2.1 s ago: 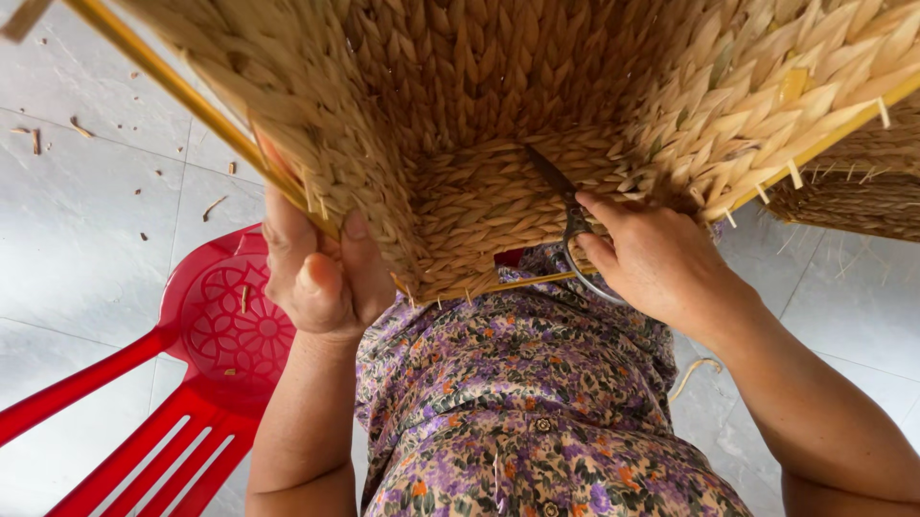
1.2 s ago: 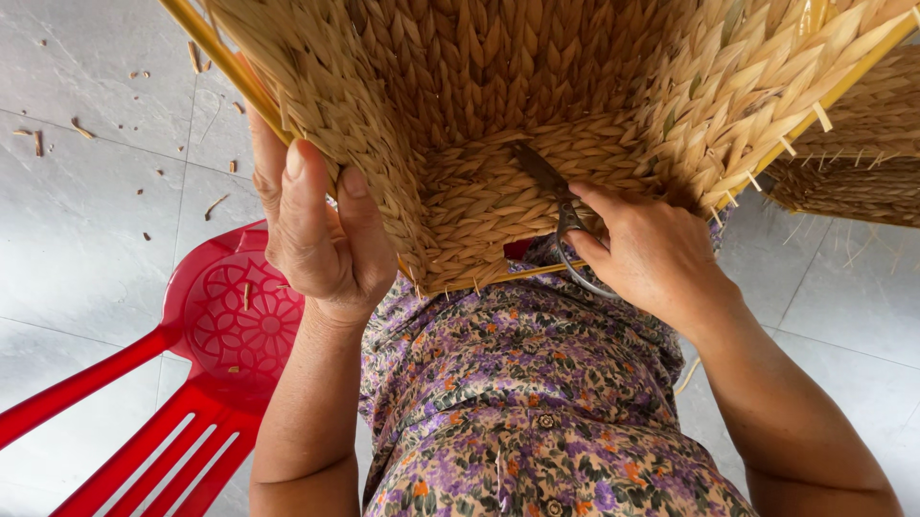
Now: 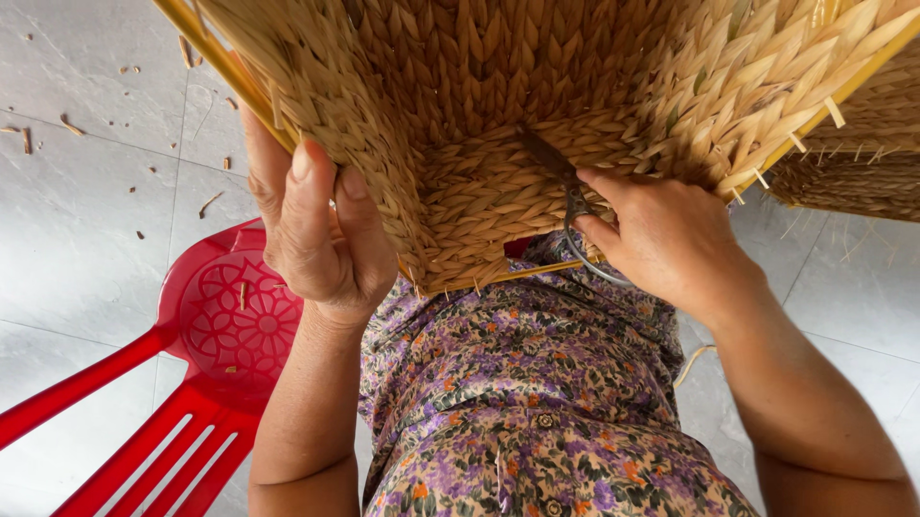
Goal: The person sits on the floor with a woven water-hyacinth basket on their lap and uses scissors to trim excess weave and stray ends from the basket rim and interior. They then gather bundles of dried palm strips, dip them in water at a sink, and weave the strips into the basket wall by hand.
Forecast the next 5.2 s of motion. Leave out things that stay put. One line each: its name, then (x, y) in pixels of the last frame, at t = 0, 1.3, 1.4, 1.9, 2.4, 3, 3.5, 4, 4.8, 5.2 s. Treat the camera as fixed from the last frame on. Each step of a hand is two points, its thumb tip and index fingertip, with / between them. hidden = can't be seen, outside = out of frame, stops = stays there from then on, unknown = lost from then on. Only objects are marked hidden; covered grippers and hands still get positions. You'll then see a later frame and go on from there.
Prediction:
woven basket with yellow wire rim: (517, 112) (540, 107) (538, 103) (538, 107) (540, 109) (537, 106) (534, 109) (539, 111) stops
metal scissors: (574, 191) (591, 182) (596, 181) (603, 185) (596, 178) (604, 160) (601, 169) (595, 154) stops
left hand: (343, 168)/(312, 145) (397, 178)/(381, 176) (395, 176)/(378, 173) (397, 174)/(381, 171) (407, 184)/(381, 176) (404, 176)/(345, 151) (398, 175)/(307, 116) (400, 181)/(326, 107) (403, 172)/(389, 160) (401, 170)/(392, 156)
right hand: (579, 222)/(583, 171) (595, 211)/(597, 168) (617, 222)/(618, 177) (615, 225)/(621, 182) (606, 214)/(608, 173) (627, 190)/(633, 156) (618, 200)/(621, 163) (611, 174)/(630, 174) (609, 177)/(628, 170) (607, 170)/(613, 162)

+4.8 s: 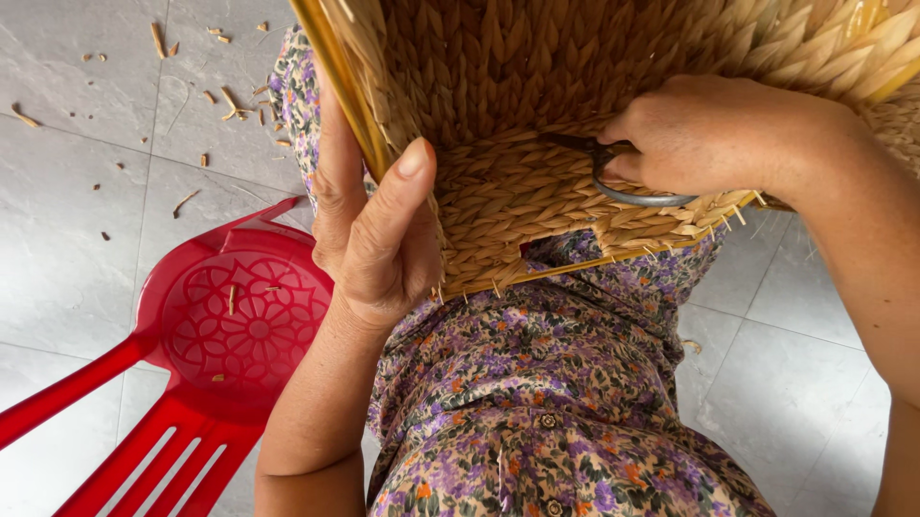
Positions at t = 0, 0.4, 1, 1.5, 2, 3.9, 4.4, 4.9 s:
woven basket with yellow wire rim: (561, 112) (561, 114) (560, 108) (563, 117) (565, 127) hidden hidden (606, 110)
metal scissors: (599, 151) (594, 150) (570, 159) (596, 215) (579, 237) (638, 249) (657, 254) (660, 253)
left hand: (422, 170)/(420, 156) (418, 168)/(420, 153) (426, 157)/(416, 146) (406, 145)/(404, 122) (390, 145)/(383, 95) unknown
right hand: (610, 175)/(625, 168) (607, 168)/(610, 160) (592, 177)/(625, 170) (617, 261)/(612, 197) (602, 287)/(599, 216) (648, 297)/(664, 247) (661, 300)/(678, 244) (670, 298)/(680, 244)

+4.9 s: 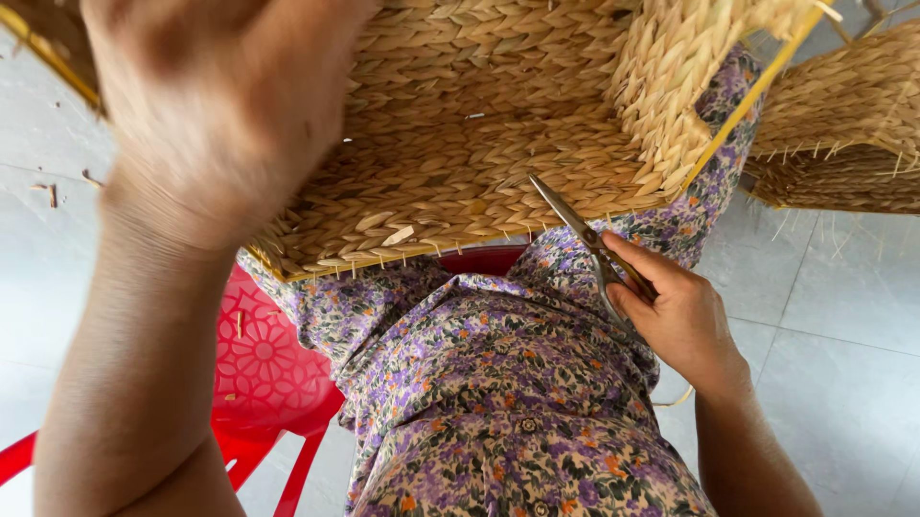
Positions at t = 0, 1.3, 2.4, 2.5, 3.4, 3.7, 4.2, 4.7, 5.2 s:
woven basket with yellow wire rim: (453, 101) (421, 88) stops
metal scissors: (595, 244) (613, 177) (606, 181) (596, 175) (622, 189) (621, 191) (575, 158) (604, 186) (690, 228)
left hand: (298, 17)/outside (543, 124)/(537, 112) (547, 126)/(542, 120) (549, 129)/(542, 123) (533, 128)/(534, 125) (528, 123)/(524, 120) (520, 119)/(518, 110) (524, 86)/(531, 73) (627, 140)/(619, 132)
right hand: (611, 289)/(613, 233) (621, 230)/(632, 167) (612, 232)/(618, 172) (605, 231)/(615, 170) (633, 258)/(642, 181) (634, 264)/(640, 184) (588, 218)/(595, 146) (621, 239)/(615, 174) (683, 305)/(708, 230)

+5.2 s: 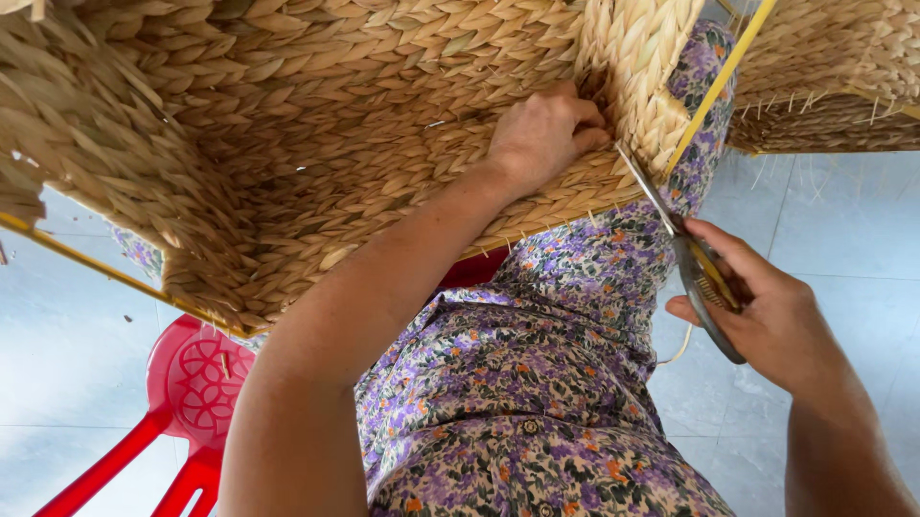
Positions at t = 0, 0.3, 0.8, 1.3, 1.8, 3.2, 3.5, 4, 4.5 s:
metal scissors: (677, 230) (678, 222) (624, 186) (619, 210) (558, 234) (515, 232) (514, 242) (473, 248) (472, 251)
left hand: (604, 139)/(594, 129) (588, 129)/(586, 130) (582, 132)/(579, 124) (480, 121)/(477, 118) (466, 191)/(448, 185) (382, 242)/(379, 228) (382, 242)/(376, 229) (378, 238)/(372, 230) (377, 234)/(370, 226)
right hand: (677, 310)/(696, 229) (669, 312)/(700, 220) (630, 238)/(638, 177) (642, 285)/(640, 202) (590, 308)/(565, 213) (560, 308)/(524, 213) (571, 308)/(522, 220) (517, 295)/(475, 228) (518, 298)/(471, 230)

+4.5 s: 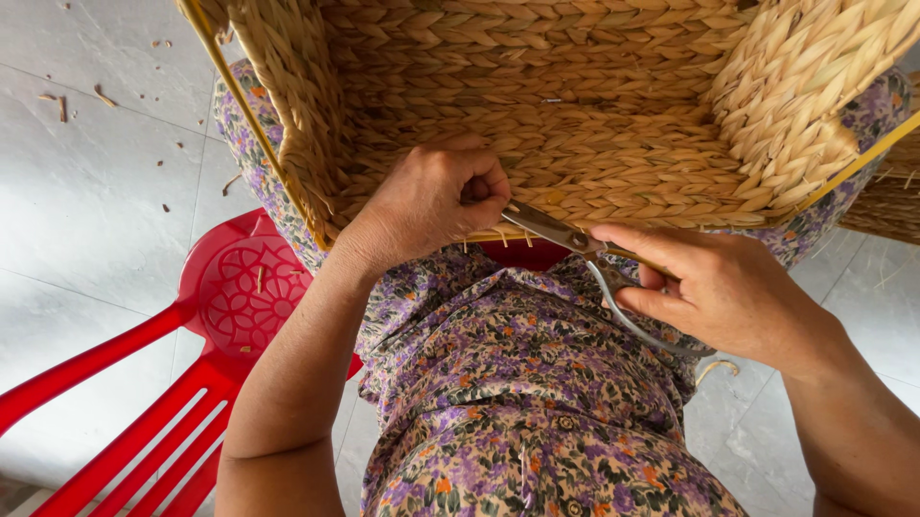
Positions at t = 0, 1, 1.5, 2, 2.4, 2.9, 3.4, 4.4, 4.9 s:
metal scissors: (584, 244) (563, 243) (556, 233) (618, 228) (556, 248) (545, 265) (593, 219) (577, 188) (577, 191)
left hand: (498, 201)/(493, 192) (492, 198)/(486, 191) (490, 198)/(486, 189) (470, 181)/(460, 165) (451, 189)/(446, 186) (429, 148)/(421, 154) (427, 186)/(423, 181) (425, 249)/(438, 224) (418, 225)/(444, 219)
right hand: (617, 303)/(590, 223) (593, 300)/(571, 224) (564, 325)/(559, 209) (632, 309)/(637, 213) (584, 339)/(560, 224) (589, 326)/(539, 245) (618, 299)/(603, 198) (627, 224)/(570, 172) (635, 216)/(579, 183)

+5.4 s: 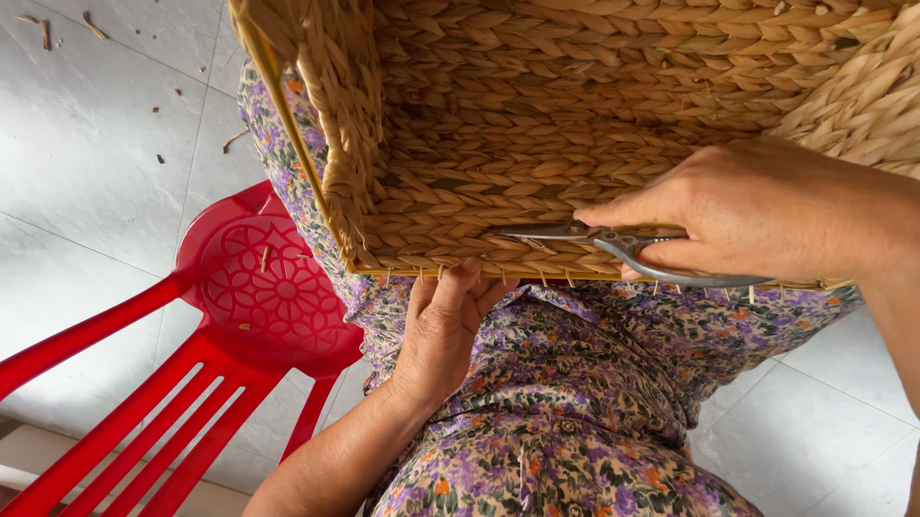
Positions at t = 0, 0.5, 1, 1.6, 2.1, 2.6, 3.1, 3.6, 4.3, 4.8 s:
metal scissors: (589, 233) (600, 226) (598, 239) (604, 237) (587, 246) (584, 245) (607, 259) (590, 251) (692, 246) (691, 215)
left hand: (464, 262)/(482, 238) (465, 256)/(472, 270) (462, 270)/(475, 259) (472, 250)/(473, 234) (473, 251)/(482, 254) (475, 243)/(478, 232) (470, 268)/(482, 257) (473, 256)/(480, 232) (457, 256)/(478, 237) (464, 263)/(484, 240)
right hand: (648, 265)/(588, 219) (665, 251)/(608, 216) (618, 280)/(574, 234) (655, 277)/(613, 231) (619, 285)/(562, 250) (623, 294)/(586, 242) (656, 309)/(591, 238) (635, 299)/(570, 223) (722, 305)/(679, 220) (664, 273)/(678, 204)

